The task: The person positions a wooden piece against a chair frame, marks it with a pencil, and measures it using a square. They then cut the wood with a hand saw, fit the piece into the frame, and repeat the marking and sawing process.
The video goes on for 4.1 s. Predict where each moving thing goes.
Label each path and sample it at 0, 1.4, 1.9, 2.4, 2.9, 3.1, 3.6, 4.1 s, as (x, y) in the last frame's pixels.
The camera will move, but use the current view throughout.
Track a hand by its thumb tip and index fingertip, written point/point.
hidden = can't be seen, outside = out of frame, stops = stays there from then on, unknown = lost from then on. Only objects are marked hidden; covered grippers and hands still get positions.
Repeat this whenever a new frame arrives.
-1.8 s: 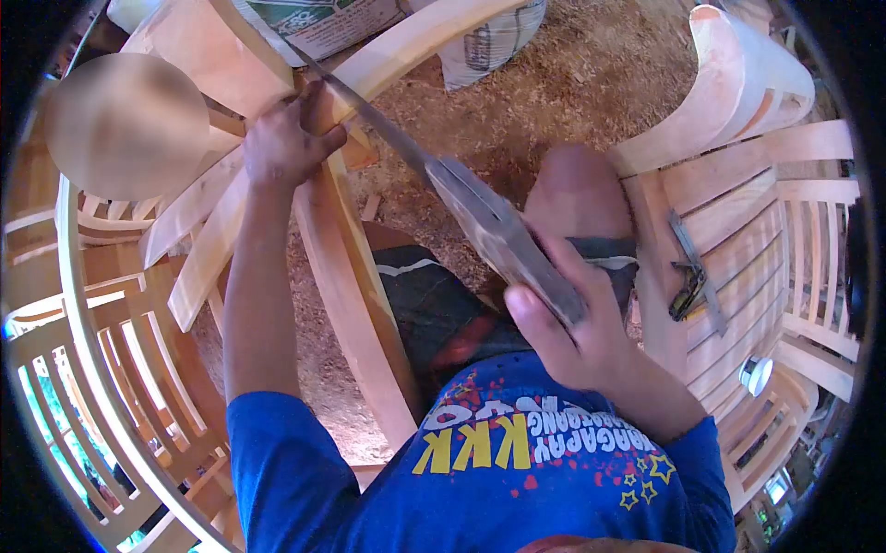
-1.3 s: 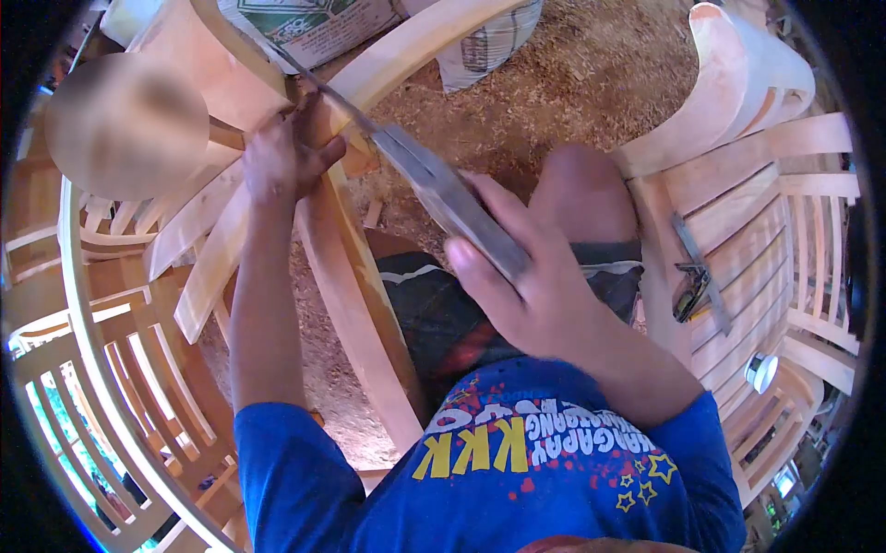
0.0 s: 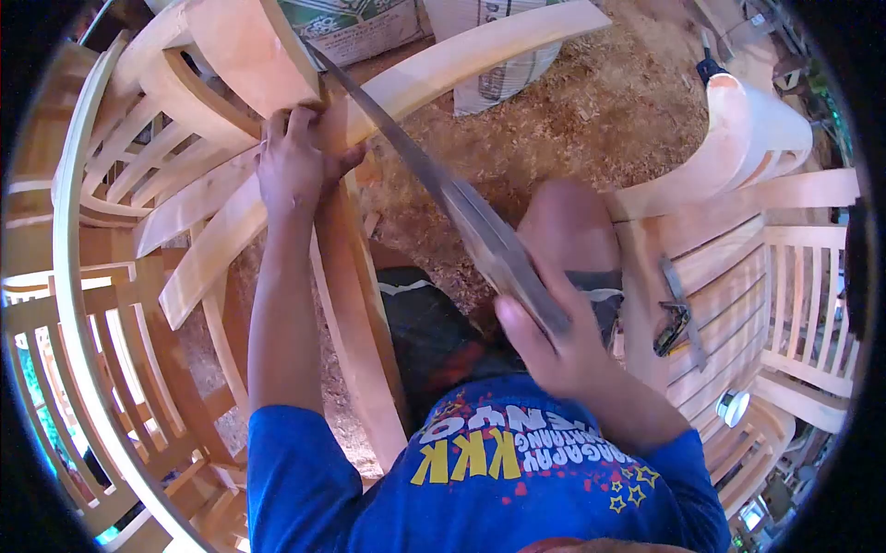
hand saw with wooden handle: (443, 187) (378, 111) (390, 112) (383, 105) (388, 113) (437, 178) (414, 148) (398, 125)
right hand: (504, 310)/(514, 238) (407, 194)/(417, 144) (419, 199)/(430, 144) (404, 182)/(411, 139) (409, 189)/(419, 141) (471, 269)/(479, 208) (441, 228)/(451, 168) (415, 194)/(419, 150)

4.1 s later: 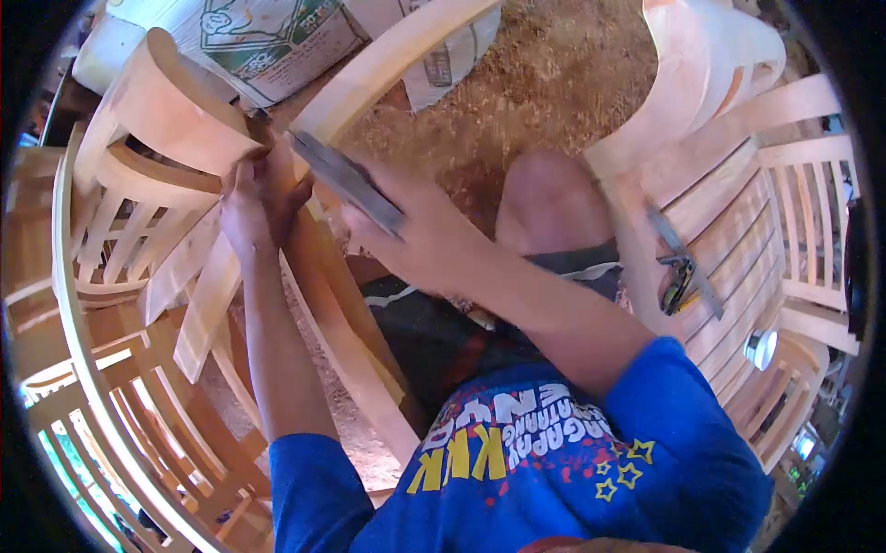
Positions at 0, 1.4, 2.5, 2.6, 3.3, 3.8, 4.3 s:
hand saw with wooden handle: (316, 156) (350, 195) (348, 185) (280, 127) (363, 193) (310, 155) (279, 124)
right hand: (348, 218)/(345, 172) (411, 286)/(407, 218) (392, 254)/(394, 204) (314, 177)/(320, 149) (405, 269)/(402, 207) (345, 217)/(349, 175) (310, 192)/(320, 158)

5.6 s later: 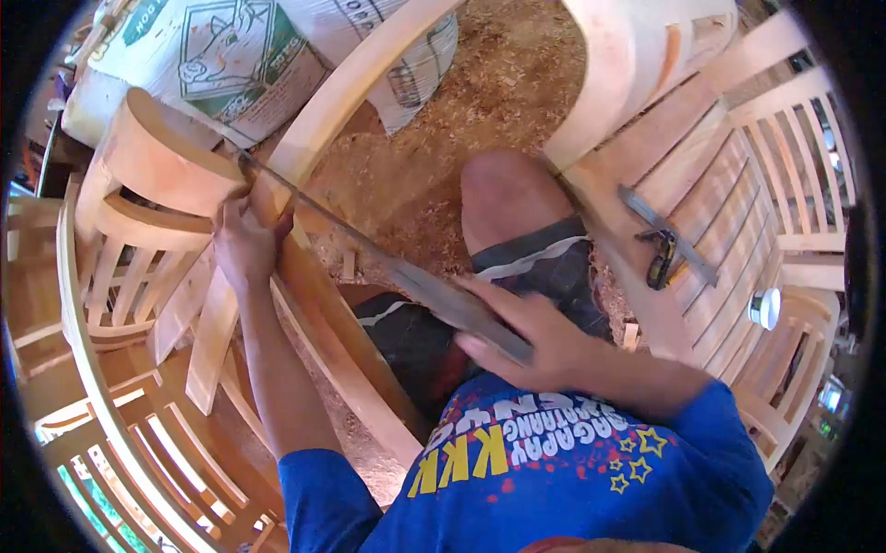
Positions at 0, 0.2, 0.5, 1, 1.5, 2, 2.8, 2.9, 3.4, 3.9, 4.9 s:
hand saw with wooden handle: (395, 270) (313, 210) (359, 240) (296, 191) (264, 173) (258, 171) (397, 261) (436, 286) (420, 270) (355, 228) (281, 181)
right hand: (461, 345)/(450, 283) (364, 270)/(358, 214) (423, 317)/(414, 254) (335, 244)/(336, 209) (296, 225)/(300, 181) (301, 223)/(308, 200) (453, 328)/(440, 267) (481, 348)/(465, 287) (477, 345)/(464, 284) (408, 291)/(395, 233) (319, 239)/(317, 202)

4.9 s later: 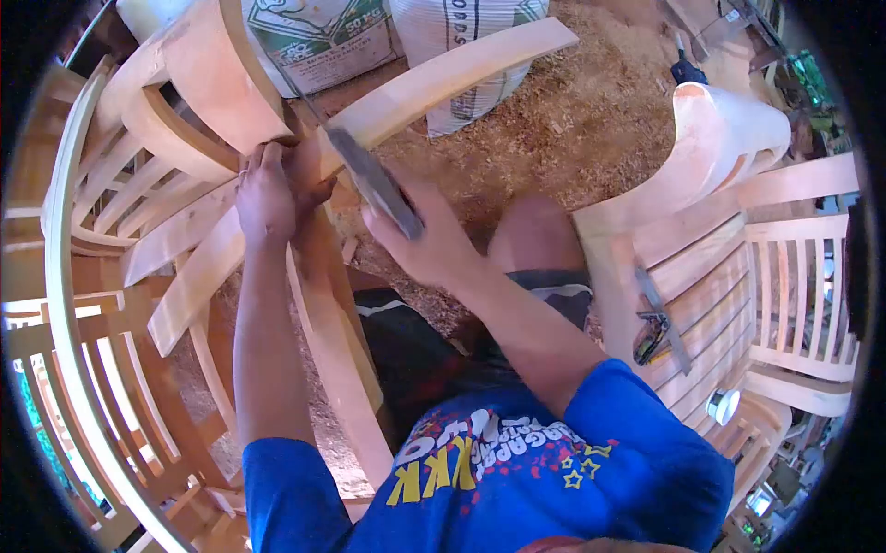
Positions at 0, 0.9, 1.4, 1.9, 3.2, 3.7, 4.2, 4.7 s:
hand saw with wooden handle: (349, 152) (417, 247) (478, 305) (426, 245) (488, 151) (774, 144) (809, 130) (798, 98)
curved wooden seat slat: (221, 249) (227, 242) (226, 245) (227, 243) (227, 245) (226, 253) (239, 254) (228, 310)
left hand: (321, 182)/(288, 146) (324, 180)/(293, 145) (325, 182)/(291, 149) (323, 183)/(291, 151) (323, 184)/(293, 147) (333, 194)/(293, 149) (234, 298)/(206, 253) (254, 367)/(219, 341)
right hand: (369, 227)/(377, 188) (459, 327)/(461, 274) (507, 368)/(505, 312) (475, 328)/(473, 272) (524, 258)/(528, 201) (791, 354)/(774, 249) (797, 257)/(792, 195) (792, 238)/(784, 173)

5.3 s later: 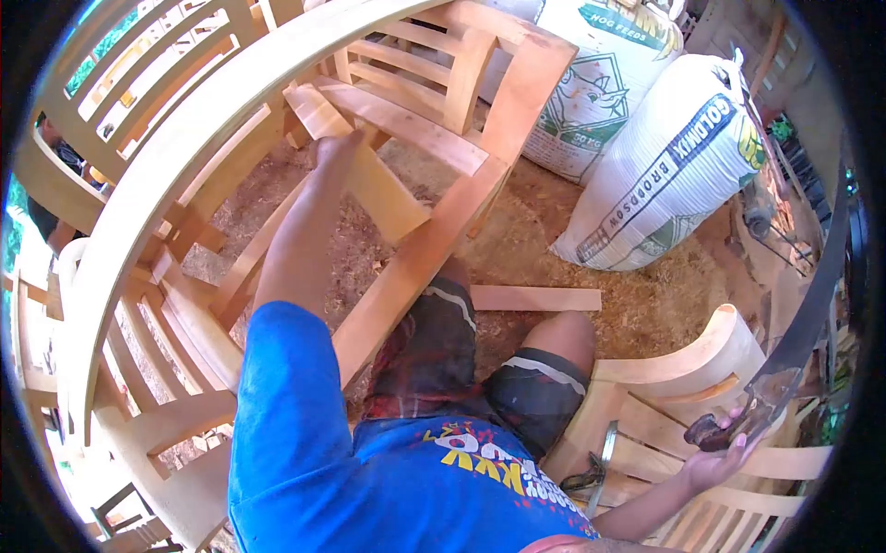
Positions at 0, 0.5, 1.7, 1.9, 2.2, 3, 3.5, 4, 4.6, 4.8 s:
hand saw with wooden handle: (792, 346) (795, 322) (794, 331) (794, 319) (783, 302) (782, 385) (729, 415) (735, 418) (755, 403) (755, 403)
curved wooden seat slat: (360, 163) (379, 151) (379, 149) (382, 154) (380, 152) (373, 146) stops
left hand: (362, 132)/(349, 134) (375, 122)/(339, 132) (352, 120)/(317, 123) (371, 109)/(333, 102) (374, 113)/(351, 102) (457, 174)/(450, 141) (484, 225)/(484, 182) (480, 220)/(485, 187) (527, 289)/(529, 280) (507, 297)/(503, 287)
right hand: (745, 436)/(763, 405) (746, 424)/(766, 393) (751, 432)/(769, 401) (752, 423)/(771, 391) (745, 421)/(765, 379) (743, 464)/(756, 431) (656, 457)/(696, 448) (671, 450)/(696, 442) (634, 405)/(656, 404) (634, 381)/(647, 400)

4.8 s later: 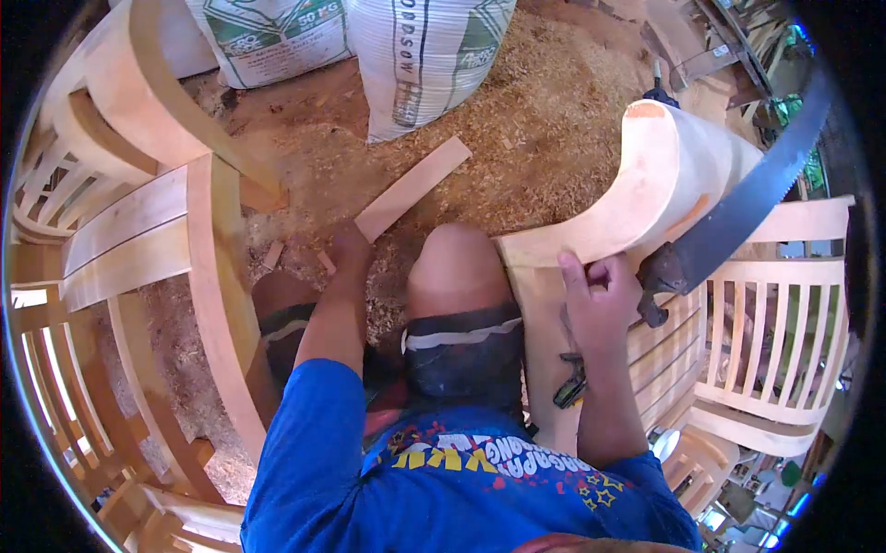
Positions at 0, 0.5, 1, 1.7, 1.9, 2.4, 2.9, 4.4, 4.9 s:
hand saw with wooden handle: (745, 207) (745, 207) (745, 207) (745, 207) (745, 207) (745, 207) (710, 203) (370, 229) (358, 245)
wooden slat offcut: (410, 189) (412, 194) (412, 164) (426, 117) (445, 113) (323, 146) (181, 247) (176, 217) (180, 217)
left hand: (361, 232)/(351, 225) (379, 242)/(363, 226) (370, 186)/(399, 210) (332, 255)/(308, 174) (381, 237)/(382, 204) (246, 186)/(233, 228) (169, 244)/(150, 250) (196, 229)/(184, 187) (196, 229)/(184, 185)
right hand: (553, 266)/(589, 270) (557, 259)/(587, 264) (545, 272)/(564, 277) (413, 207)/(462, 112) (550, 170)/(576, 79) (725, 272)/(740, 254) (630, 317)/(673, 292) (419, 335)/(427, 273) (403, 343)/(400, 269)

